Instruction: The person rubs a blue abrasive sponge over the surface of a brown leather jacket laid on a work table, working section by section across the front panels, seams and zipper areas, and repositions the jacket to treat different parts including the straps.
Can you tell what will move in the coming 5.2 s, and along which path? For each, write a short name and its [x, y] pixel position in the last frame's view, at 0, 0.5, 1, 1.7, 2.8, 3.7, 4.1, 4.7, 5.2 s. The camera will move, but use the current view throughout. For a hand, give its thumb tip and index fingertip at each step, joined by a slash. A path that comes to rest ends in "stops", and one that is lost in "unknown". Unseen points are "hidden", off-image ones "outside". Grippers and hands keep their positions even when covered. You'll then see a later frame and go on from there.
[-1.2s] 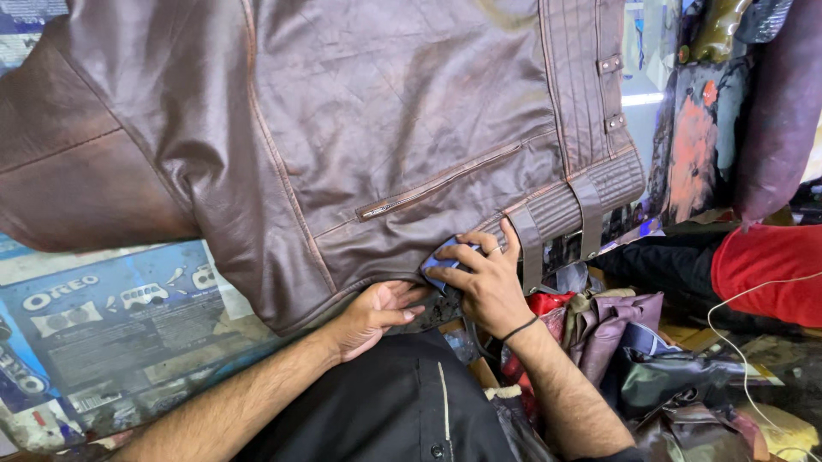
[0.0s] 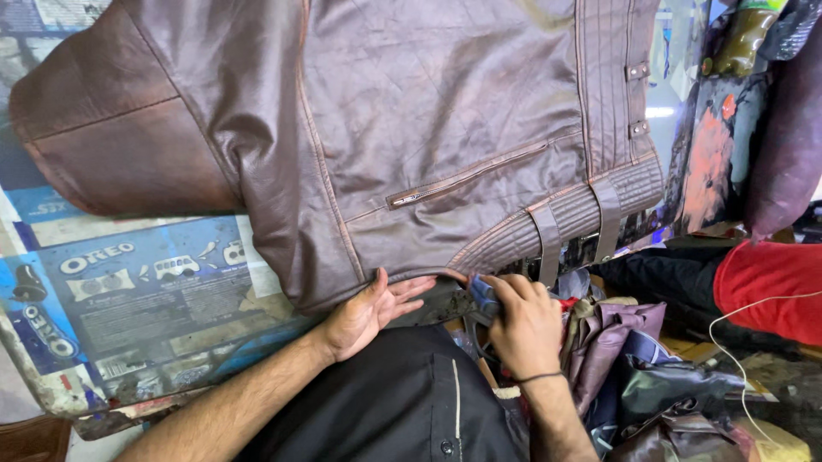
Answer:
blue abrasive sponge: [484, 295] [474, 285] [435, 281] [408, 281] [456, 220] [468, 241] [493, 185] [558, 171] [596, 167]
brown leather jacket: [392, 115] [396, 117] [395, 112] [397, 100] [408, 91] [405, 90] [397, 91] [401, 80] [396, 71]
left hand: [380, 268]/[434, 277] [380, 273]/[423, 280] [354, 288]/[404, 283] [316, 308]/[383, 279] [359, 276]/[389, 278] [381, 282]/[406, 277] [373, 279]/[400, 285] [373, 281]/[404, 284] [408, 297]/[414, 285]
right hand: [494, 309]/[480, 271] [482, 311]/[477, 271] [463, 302]/[442, 260] [434, 303]/[403, 269] [458, 245]/[432, 224] [505, 240]/[487, 225] [488, 209]/[472, 195] [569, 182]/[555, 169] [598, 176]/[586, 164]

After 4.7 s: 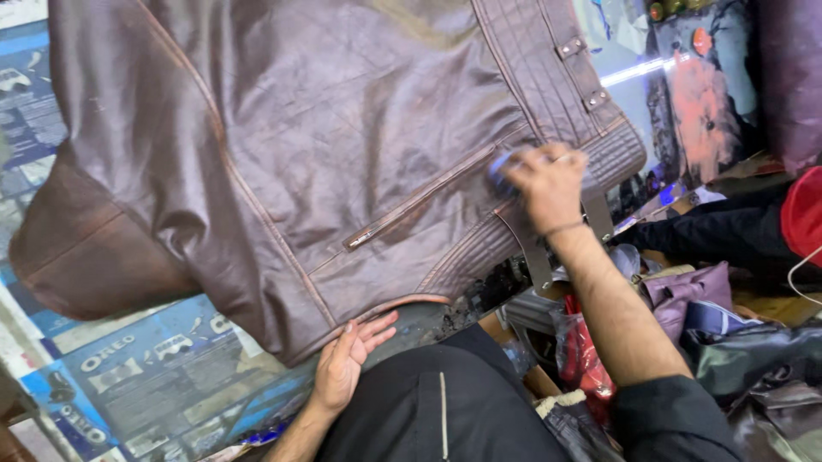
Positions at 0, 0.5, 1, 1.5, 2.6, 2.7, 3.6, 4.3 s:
blue abrasive sponge: [503, 171] [544, 155] [575, 197] [525, 225] [640, 258] [657, 259] [554, 163] [504, 116]
brown leather jacket: [327, 135] [320, 129] [315, 126] [326, 146] [349, 175] [353, 173] [308, 118] [303, 133]
left hand: [349, 323]/[385, 318] [389, 330]/[398, 316] [532, 269]/[514, 253] [575, 285]/[559, 256] [570, 277]/[560, 258] [574, 268]/[574, 252] [490, 107]/[481, 110] [463, 116]/[464, 118]
right hand: [517, 178]/[500, 170] [550, 163]/[533, 155] [578, 198]/[577, 174] [544, 217]/[519, 209] [663, 267]/[637, 248] [673, 266]/[657, 242] [581, 158]/[559, 148] [533, 115]/[509, 106]

